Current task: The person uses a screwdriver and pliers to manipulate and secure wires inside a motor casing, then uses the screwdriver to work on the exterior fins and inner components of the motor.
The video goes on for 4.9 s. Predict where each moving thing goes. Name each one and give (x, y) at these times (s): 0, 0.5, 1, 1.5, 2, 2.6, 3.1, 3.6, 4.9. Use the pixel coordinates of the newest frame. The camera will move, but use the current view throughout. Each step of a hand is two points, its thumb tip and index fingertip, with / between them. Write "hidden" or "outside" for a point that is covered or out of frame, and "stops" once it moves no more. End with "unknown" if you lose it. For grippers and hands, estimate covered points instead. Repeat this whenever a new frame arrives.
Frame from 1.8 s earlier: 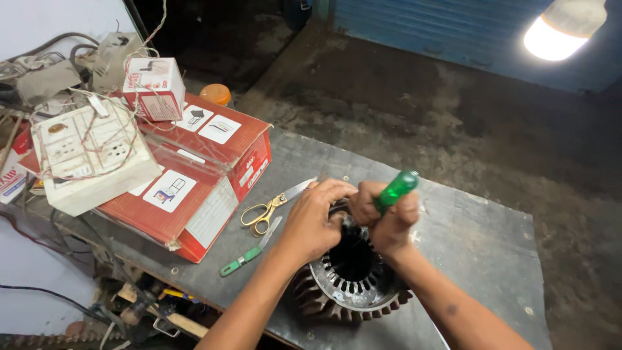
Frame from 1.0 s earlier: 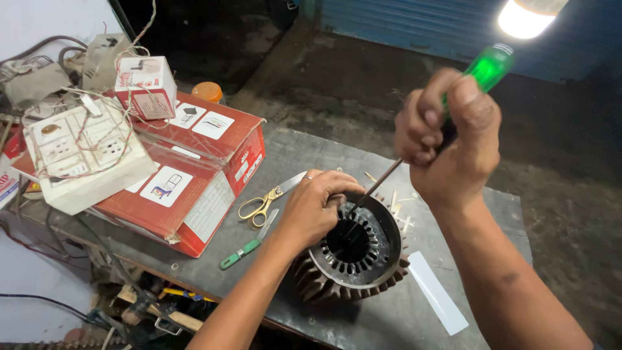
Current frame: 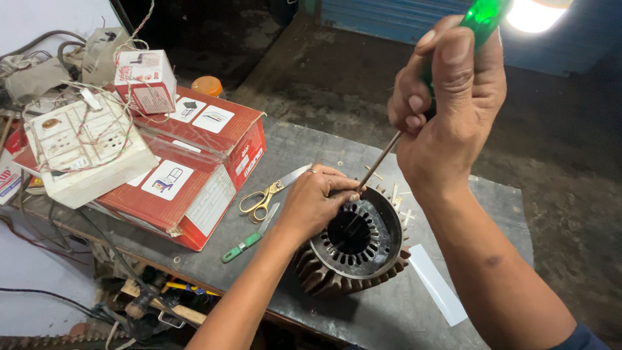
long screwdriver with green handle: (410, 123) (409, 125) (399, 130) (404, 120) (400, 132) (399, 173) (385, 158) (426, 147) (465, 146)
left hand: (356, 197)/(358, 184) (357, 198)/(360, 186) (357, 198)/(360, 190) (355, 196)/(360, 186) (356, 199)/(360, 191) (348, 205)/(360, 197) (339, 198)/(362, 183) (337, 187)/(358, 179) (356, 205)/(362, 195)
right hand: (462, 47)/(428, 67) (454, 54)/(421, 73) (421, 66)/(414, 64) (437, 39)/(420, 65) (426, 66)/(411, 65) (386, 150)/(407, 137) (394, 127)/(391, 160) (462, 79)/(469, 133) (523, 92)/(538, 122)

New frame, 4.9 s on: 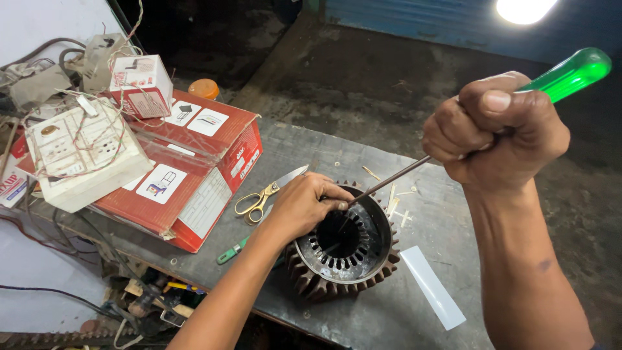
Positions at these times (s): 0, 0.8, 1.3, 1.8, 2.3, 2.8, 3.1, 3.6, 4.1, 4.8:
long screwdriver with green handle: (439, 153) (453, 157) (370, 171) (364, 166) (386, 144) (391, 163) (393, 168) (402, 197) (410, 246) (417, 182)
left hand: (344, 209)/(350, 198) (346, 208)/(352, 199) (341, 204)/(350, 195) (320, 194)/(334, 173) (323, 194)/(343, 184) (329, 201)/(348, 189) (333, 202)/(348, 190) (326, 205)/(347, 197) (313, 203)/(346, 185) (350, 206)/(361, 197)
right hand: (493, 97)/(515, 127) (536, 102)/(531, 139) (359, 155)/(373, 180) (346, 154)/(352, 174) (415, 58)/(429, 126) (439, 84)/(434, 141) (444, 81)/(441, 148) (461, 148)/(442, 186) (462, 258)/(453, 276) (479, 143)/(482, 171)

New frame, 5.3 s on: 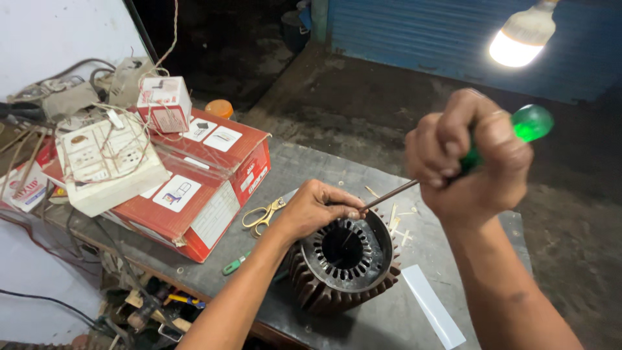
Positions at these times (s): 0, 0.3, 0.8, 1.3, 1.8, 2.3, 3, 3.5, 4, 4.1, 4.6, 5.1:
long screwdriver with green handle: (430, 175) (421, 189) (410, 235) (405, 210) (409, 204) (427, 156) (426, 160) (424, 160) (396, 167) (401, 172) (393, 194) (396, 161)
left hand: (357, 214)/(364, 206) (355, 218)/(363, 210) (349, 230)/(359, 219) (349, 206)/(360, 195) (345, 207)/(362, 200) (356, 216)/(370, 204) (366, 218)/(370, 208) (366, 218)/(370, 207) (355, 220)/(367, 216) (349, 220)/(370, 216) (353, 220)/(358, 216) (360, 216)/(364, 205)
right hand: (498, 128)/(460, 157) (465, 158)/(450, 192) (409, 224)/(424, 249) (425, 199)/(437, 227) (432, 183)/(441, 216) (456, 74)/(467, 133) (451, 73)/(457, 132) (451, 73)/(456, 133) (397, 87)/(393, 142) (409, 95)/(402, 143) (473, 166)/(410, 179) (454, 87)/(412, 124)

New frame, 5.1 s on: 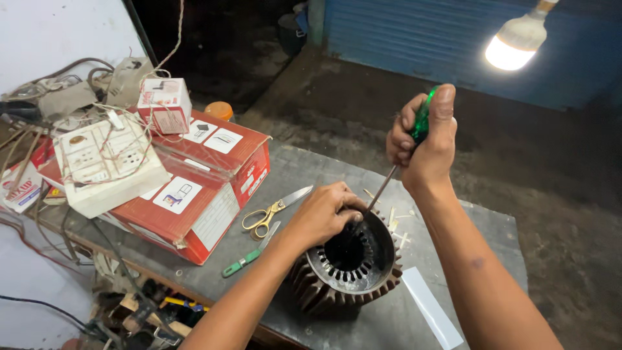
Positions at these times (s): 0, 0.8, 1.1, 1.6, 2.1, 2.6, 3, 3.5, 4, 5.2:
long screwdriver with green handle: (398, 163) (401, 160) (399, 160) (396, 175) (393, 166) (399, 174) (390, 175) (423, 151) (421, 149) (393, 112)
left hand: (360, 217)/(364, 207) (361, 218)/(365, 205) (363, 220)/(366, 206) (364, 221)/(371, 212) (365, 213)/(370, 208) (370, 221)/(375, 211) (368, 220)/(374, 211) (367, 219)/(373, 206) (365, 219)/(372, 208) (361, 210)/(367, 192)
right hand: (458, 92)/(414, 126) (451, 93)/(414, 124) (448, 97)/(413, 120) (429, 93)/(404, 135) (434, 68)/(406, 139) (451, 98)/(432, 146) (430, 106)/(430, 155) (534, 68)/(474, 134) (518, 65)/(467, 128) outside/(407, 30)

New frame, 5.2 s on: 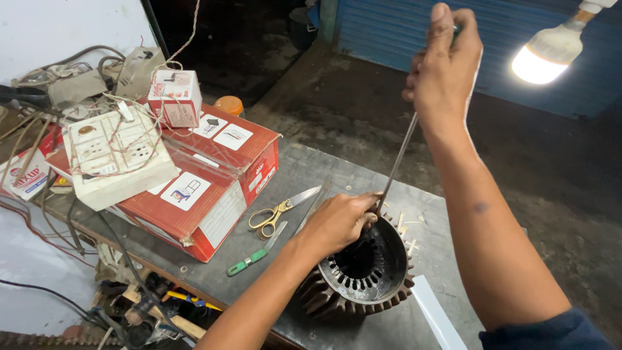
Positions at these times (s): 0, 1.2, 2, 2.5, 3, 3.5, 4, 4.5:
long screwdriver with green handle: (414, 122) (418, 132) (414, 132) (433, 151) (425, 178) (416, 151) (408, 149) (377, 143)
long-nose pliers with teal handles: (314, 209) (314, 209) (314, 209) (314, 209) (314, 209) (314, 209) (285, 240) (292, 185)
left hand: (372, 219)/(379, 201) (282, 246)/(282, 225) (279, 259)/(281, 260) (286, 254)/(289, 245) (299, 221)/(307, 213) (282, 262)/(287, 252) (284, 254)/(286, 248) (266, 200)/(262, 193)
right hand: (442, 3)/(435, 36) (469, 34)/(442, 59) (452, 32)/(427, 64) (504, 49)/(465, 78) (490, 87)/(452, 114) (360, 188)/(350, 192) (347, 207)/(344, 201) (345, 207)/(343, 203)

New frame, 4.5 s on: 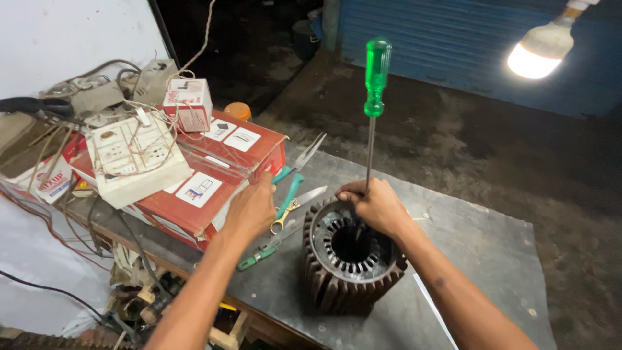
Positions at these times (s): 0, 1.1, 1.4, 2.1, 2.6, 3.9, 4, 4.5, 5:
long screwdriver with green handle: (372, 134) (398, 126) (385, 121) (395, 125) (378, 135) (330, 141) stops
long-nose pliers with teal handles: (293, 173) (359, 171) (400, 187) (409, 196) (447, 177) (397, 185) (396, 184) (384, 181) (382, 178)
left hand: (269, 193)/(266, 187) (351, 192)/(364, 190) (370, 199)/(375, 198) (380, 188)/(385, 182) (374, 184)/(374, 167) (344, 183)/(350, 180) stops
right hand: (345, 196)/(342, 193) (350, 186)/(351, 188) (356, 188)/(358, 173) (384, 201)/(372, 177) (463, 153)/(463, 125) (424, 166)/(427, 134) (423, 165)/(428, 137) (399, 149)/(423, 146) (393, 161)/(405, 154)

